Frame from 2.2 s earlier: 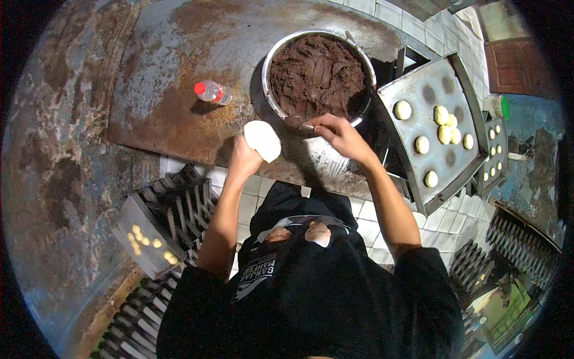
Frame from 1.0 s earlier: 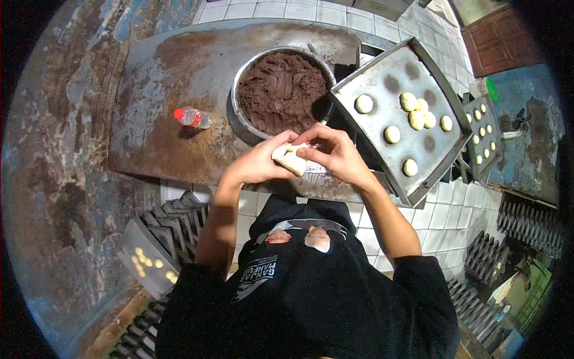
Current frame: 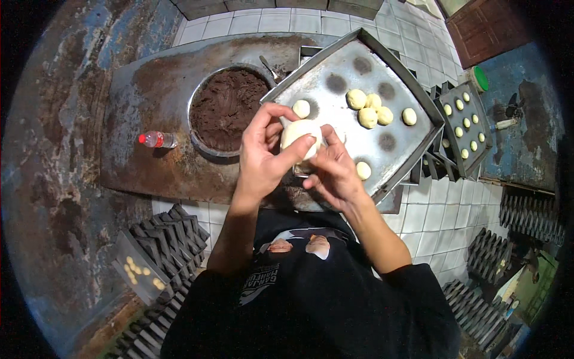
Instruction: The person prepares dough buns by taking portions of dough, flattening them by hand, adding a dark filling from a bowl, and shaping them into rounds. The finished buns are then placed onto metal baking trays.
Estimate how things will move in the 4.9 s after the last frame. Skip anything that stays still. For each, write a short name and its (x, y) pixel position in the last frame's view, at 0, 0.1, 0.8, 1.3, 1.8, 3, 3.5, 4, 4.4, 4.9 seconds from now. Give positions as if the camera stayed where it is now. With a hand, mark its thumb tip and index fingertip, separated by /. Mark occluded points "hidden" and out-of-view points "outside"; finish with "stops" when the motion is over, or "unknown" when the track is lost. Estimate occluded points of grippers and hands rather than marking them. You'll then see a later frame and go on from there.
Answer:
pale dough piece: (301, 138) (315, 144) (340, 152) (394, 141) hidden (388, 143) stops
pale dough piece: (384, 115) (384, 115) (384, 115) (384, 115) (384, 115) (264, 140) (223, 173) (179, 176) (181, 172) (194, 161)
metal filling spoon: hidden hidden hidden hidden hidden hidden (206, 165) (206, 141) (213, 141) (131, 160)
left hand: (310, 138)/(295, 113) (336, 144)/(326, 113) (356, 162)/(344, 125) (383, 165)/(390, 124) (350, 146)/(351, 122) (235, 115)/(248, 117) (233, 185)/(228, 167) (186, 178)/(184, 172) (187, 175)/(186, 169) (204, 164)/(196, 152)
right hand: (313, 152)/(315, 133) (313, 166)/(322, 138) (356, 188)/(349, 173) (392, 147)/(399, 137) (373, 137)/(394, 127) (261, 116)/(260, 122) (243, 160)/(261, 165) (255, 154)/(250, 146) (258, 142)/(258, 138) (216, 171)/(200, 162)

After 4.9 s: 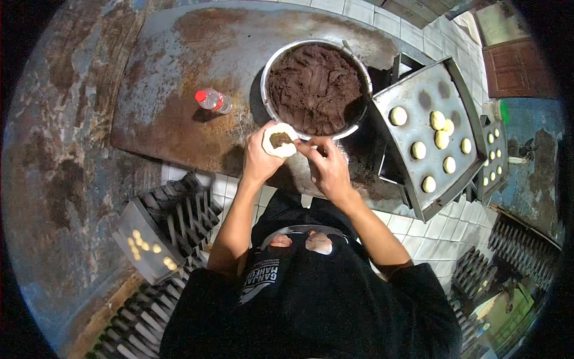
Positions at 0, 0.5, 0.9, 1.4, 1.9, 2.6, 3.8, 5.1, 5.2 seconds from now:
pale dough piece: (280, 141) (303, 159) (326, 170) (353, 174) (393, 181) (476, 197) (432, 99) (426, 101) (426, 101)
pale dough piece: (441, 139) (441, 139) (441, 139) (441, 139) (441, 139) (441, 139) (441, 139) (429, 145) (427, 142)
metal filling spoon: (294, 143) (361, 215) stops
left hand: (293, 147)/(284, 130) (310, 176)/(309, 155) (327, 183)/(328, 164) (338, 164)/(350, 153) (384, 164)/(386, 154) (486, 205)/(492, 187) (423, 121)/(415, 85) (429, 121)/(429, 137) (425, 116)/(424, 136)
right hand: (315, 160)/(301, 146) (313, 185)/(323, 145) (334, 171)/(331, 153) (355, 185)/(361, 158) (392, 187)/(395, 163) (465, 194)/(467, 176) (431, 104)/(431, 90) (436, 159)/(434, 145) (430, 148)/(431, 141)

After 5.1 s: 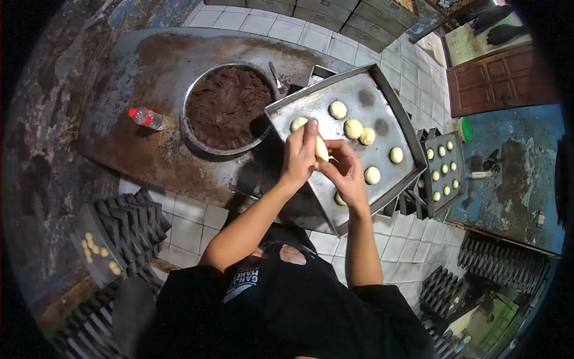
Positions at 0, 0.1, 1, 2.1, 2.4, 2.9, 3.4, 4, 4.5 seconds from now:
pale dough piece: (320, 148) (311, 143) (181, 185) (183, 152) (184, 154) (179, 157) (180, 153) (180, 151) (225, 144)
metal filling spoon: (248, 195) (248, 195) (237, 195) (209, 155) (237, 177) (247, 190) stops
left hand: (313, 121)/(322, 141) (299, 114)/(308, 138) (187, 181)/(189, 178) (191, 150)/(193, 149) (193, 150)/(192, 147) (200, 166)/(194, 138) (183, 157)/(194, 151) (182, 151)/(191, 144) (232, 138)/(227, 122)
right hand: (322, 161)/(322, 147) (307, 147)/(312, 141) (248, 196)/(248, 190) (218, 179)/(206, 160) (236, 187)/(241, 171) (179, 165)/(189, 130) (172, 187)/(164, 126) (175, 157)/(187, 123) (238, 154)/(232, 139)

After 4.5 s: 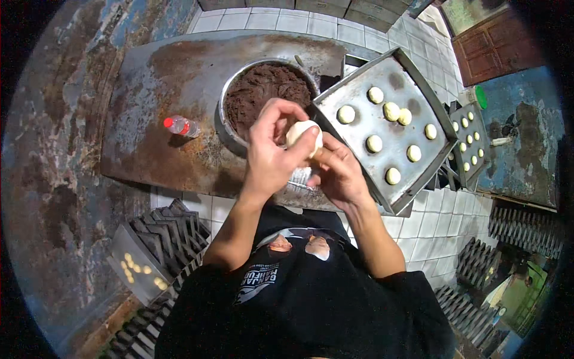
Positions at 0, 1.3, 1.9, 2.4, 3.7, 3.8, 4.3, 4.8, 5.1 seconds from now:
pale dough piece: (304, 138) (422, 105) (415, 106) stops
pale dough piece: (404, 117) (404, 117) (399, 116) (397, 126) (218, 164) (219, 161) (229, 157) (235, 148) (247, 156)
metal filling spoon: (299, 185) (299, 185) (299, 185) hidden (288, 158) (289, 141) (289, 146) (285, 170) (292, 180)
left hand: (312, 132)/(303, 117) (405, 122)/(399, 87) (394, 133)/(395, 109) (384, 106)/(388, 121) (226, 168)/(222, 158) (227, 165)/(223, 156) (238, 163)/(232, 153) (247, 155)/(241, 146) (257, 165)/(251, 155)
right hand: (316, 147)/(302, 133) (415, 110)/(416, 100) (401, 122)/(400, 109) (390, 131)/(391, 124) (294, 159)/(289, 152) (294, 142)/(290, 137) (289, 139)/(285, 137) (284, 177)/(279, 164) (263, 173)/(268, 146)

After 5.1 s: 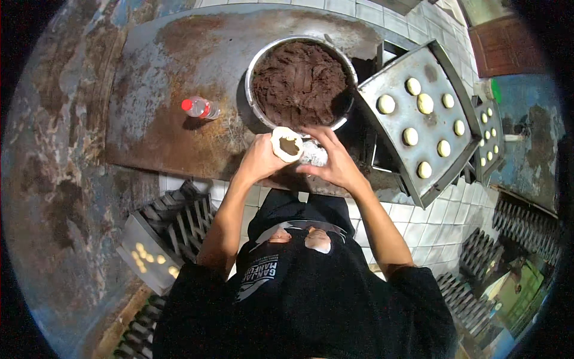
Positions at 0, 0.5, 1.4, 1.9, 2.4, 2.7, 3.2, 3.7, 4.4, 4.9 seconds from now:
pale dough piece: (287, 144) (297, 148) (344, 144) (442, 143) (496, 191) (472, 143) (456, 82) (429, 73) (434, 73) (434, 73)
pale dough piece: (425, 103) (425, 103) (425, 103) (425, 103) (425, 103) (425, 103) (425, 103) (425, 103) (399, 123) (361, 128)
metal filling spoon: (316, 163) (325, 178) stops
left hand: (298, 155)/(290, 143) (305, 162)/(302, 142) (338, 135)/(343, 125) (445, 143)/(444, 126) (496, 200)/(505, 178) (466, 156)/(468, 128) (449, 102)/(447, 64) (395, 130)/(377, 97) (401, 102)/(404, 114) (333, 98)/(340, 110)
right hand: (304, 164)/(310, 134) (306, 152)/(302, 135) (340, 160)/(346, 118) (424, 153)/(415, 129) (480, 189)/(477, 165) (471, 173)/(469, 159) (450, 85)/(450, 76) (428, 71)/(427, 58) (412, 128)/(409, 120) (376, 98)/(362, 108)

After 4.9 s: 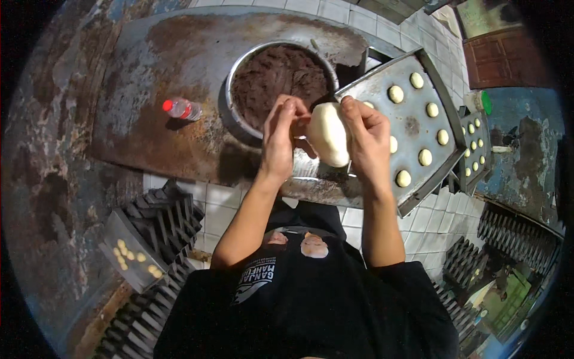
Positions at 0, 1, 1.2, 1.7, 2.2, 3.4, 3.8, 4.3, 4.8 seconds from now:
pale dough piece: (329, 135) (209, 145) (212, 144) (228, 146) (244, 139) (290, 162) (313, 147) (390, 148) (449, 177)
metal filling spoon: (303, 178) (284, 123) (287, 131) (300, 129) (266, 140) hidden (303, 173) (303, 173) hidden
left hand: (299, 104)/(307, 116) (215, 150)/(209, 139) (221, 148)/(213, 136) (236, 153)/(229, 141) (251, 147)/(246, 133) (287, 155)/(302, 146) (328, 159)/(326, 144) (417, 158)/(413, 136) (471, 188)/(474, 157)
right hand: (341, 104)/(328, 114) (300, 133)/(291, 123) (300, 137)/(291, 128) (312, 136)/(304, 128) (286, 168)/(269, 150) (278, 187)/(285, 138) (329, 180)/(346, 129) (399, 172)/(398, 147) (454, 183)/(456, 160)

